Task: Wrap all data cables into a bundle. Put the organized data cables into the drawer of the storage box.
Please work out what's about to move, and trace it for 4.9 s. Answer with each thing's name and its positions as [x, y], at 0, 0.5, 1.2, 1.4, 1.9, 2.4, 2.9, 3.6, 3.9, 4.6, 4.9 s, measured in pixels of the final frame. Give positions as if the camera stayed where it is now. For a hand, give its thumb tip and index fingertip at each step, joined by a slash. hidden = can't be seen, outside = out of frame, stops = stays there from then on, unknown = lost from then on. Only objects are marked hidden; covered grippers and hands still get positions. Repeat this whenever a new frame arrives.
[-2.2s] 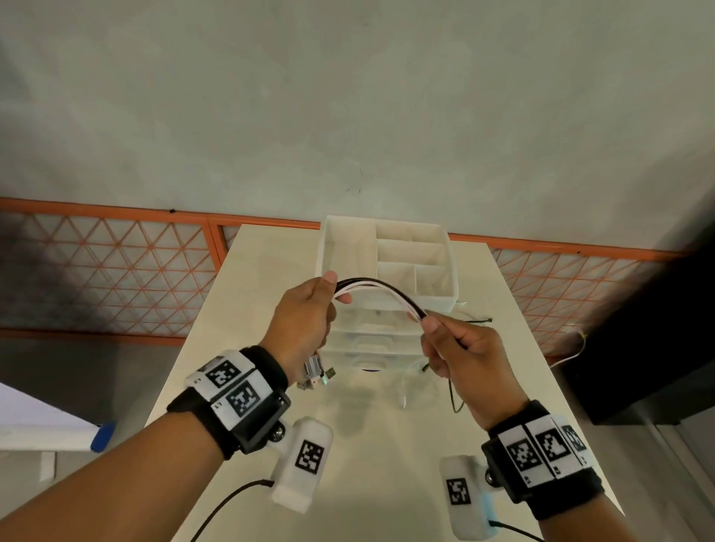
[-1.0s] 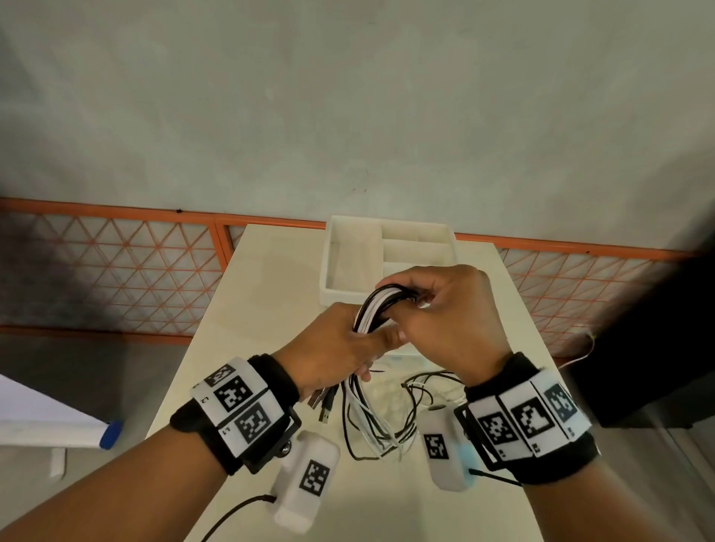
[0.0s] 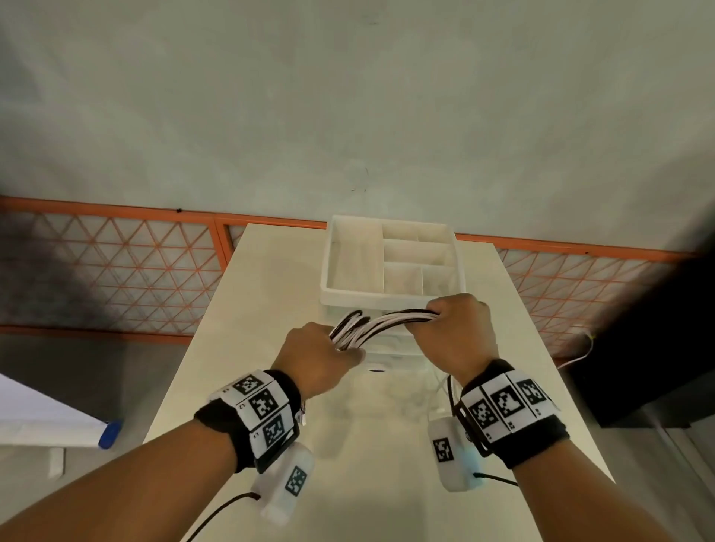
bundle of black and white data cables: [360, 329] [341, 324] [357, 307] [356, 312] [360, 313] [358, 352] [351, 336] [369, 366] [373, 351] [344, 339] [341, 330]
left hand: [364, 346]/[347, 357] [362, 308]/[363, 334] [387, 306]/[375, 310] [388, 325]/[371, 326] [400, 290]/[390, 306] [375, 353]/[378, 363] [372, 320]/[374, 336] [399, 372]/[383, 369] [387, 356]/[375, 363] [382, 306]/[375, 323] [387, 296]/[386, 315]
right hand: [412, 320]/[434, 340] [393, 300]/[389, 285] [389, 313]/[378, 311] [403, 309]/[400, 339] [355, 349]/[347, 302] [380, 323]/[351, 285] [355, 366]/[370, 276] [401, 348]/[429, 372] [411, 343]/[422, 352] [397, 305]/[387, 303] [362, 345]/[353, 320]

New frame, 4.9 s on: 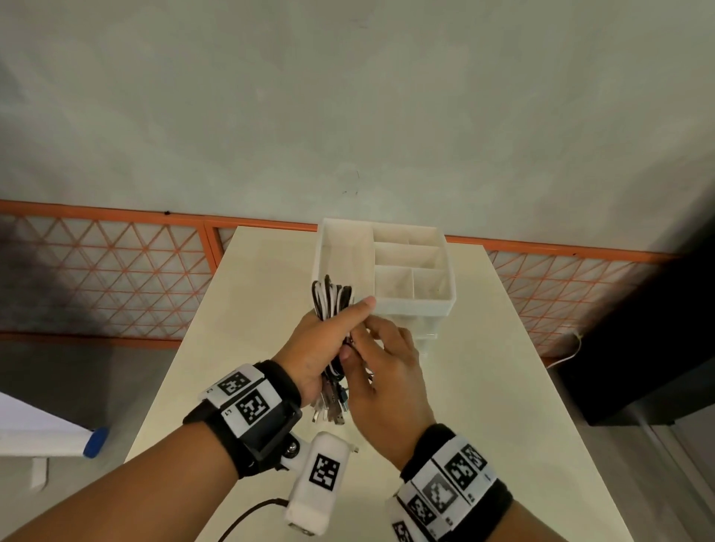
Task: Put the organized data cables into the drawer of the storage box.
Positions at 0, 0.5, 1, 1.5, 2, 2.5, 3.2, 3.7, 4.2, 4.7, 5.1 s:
bundle of black and white data cables: [332, 335] [336, 325] [337, 325] [335, 329] [307, 317] [309, 317] [351, 351] [340, 353] [345, 344] stops
left hand: [377, 301]/[377, 320] [383, 304]/[379, 323] [375, 303]/[377, 312] [375, 307]/[369, 320] [331, 293]/[338, 305] [335, 292]/[344, 304] [378, 352]/[384, 347] [368, 319]/[375, 335] [383, 329]/[385, 340] [383, 326]/[389, 324] [376, 321]/[383, 324]
right hand: [353, 350]/[343, 325] [353, 341]/[337, 327] [359, 338]/[343, 320] [365, 353]/[346, 331] [375, 373]/[368, 352] [368, 358]/[357, 368] [388, 323]/[373, 321] [383, 309]/[371, 316] [377, 335]/[369, 336] [365, 343]/[378, 344] [357, 352]/[358, 345]

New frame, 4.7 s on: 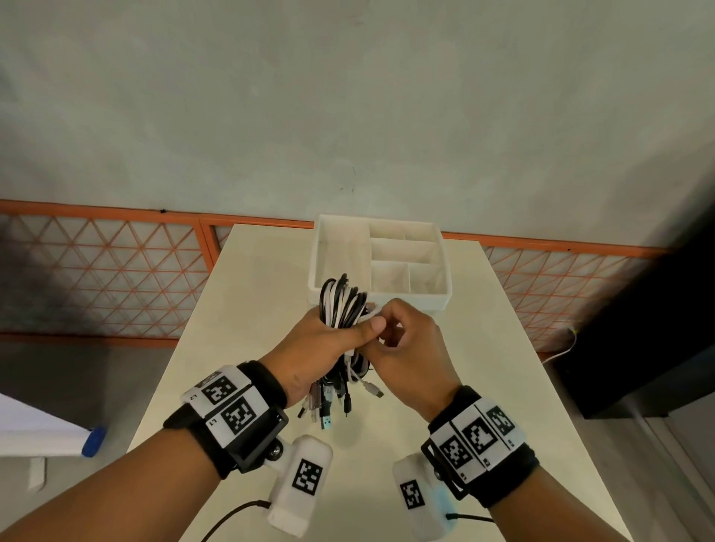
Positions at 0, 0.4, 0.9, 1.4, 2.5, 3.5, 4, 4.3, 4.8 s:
bundle of black and white data cables: [342, 338] [337, 339] [339, 342] [344, 340] [358, 339] [354, 352] [359, 364] [352, 367] [385, 365]
left hand: [379, 319]/[385, 317] [373, 313]/[380, 318] [378, 308]/[376, 325] [379, 328]/[380, 324] [368, 356]/[372, 336] [360, 370]/[364, 331] [376, 361]/[369, 354] [353, 367]/[353, 359] [371, 374]/[366, 357]
right hand: [362, 336]/[375, 337] [354, 344]/[355, 338] [361, 336]/[362, 342] [372, 342]/[369, 353] [343, 380]/[356, 317] [350, 390]/[358, 303] [354, 403]/[349, 346] [334, 408]/[346, 351] [373, 399]/[382, 353]

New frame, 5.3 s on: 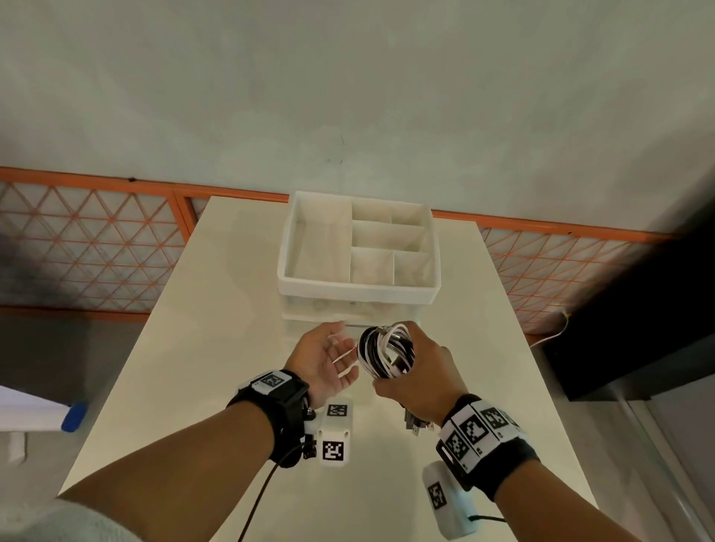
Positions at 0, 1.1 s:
bundle of black and white data cables: [387, 352] [329, 339]
translucent storage box drawer: [352, 331] [343, 372]
left hand: [351, 328]/[348, 339] [319, 390]/[310, 395]
right hand: [375, 386]/[386, 337] [338, 372]/[325, 315]

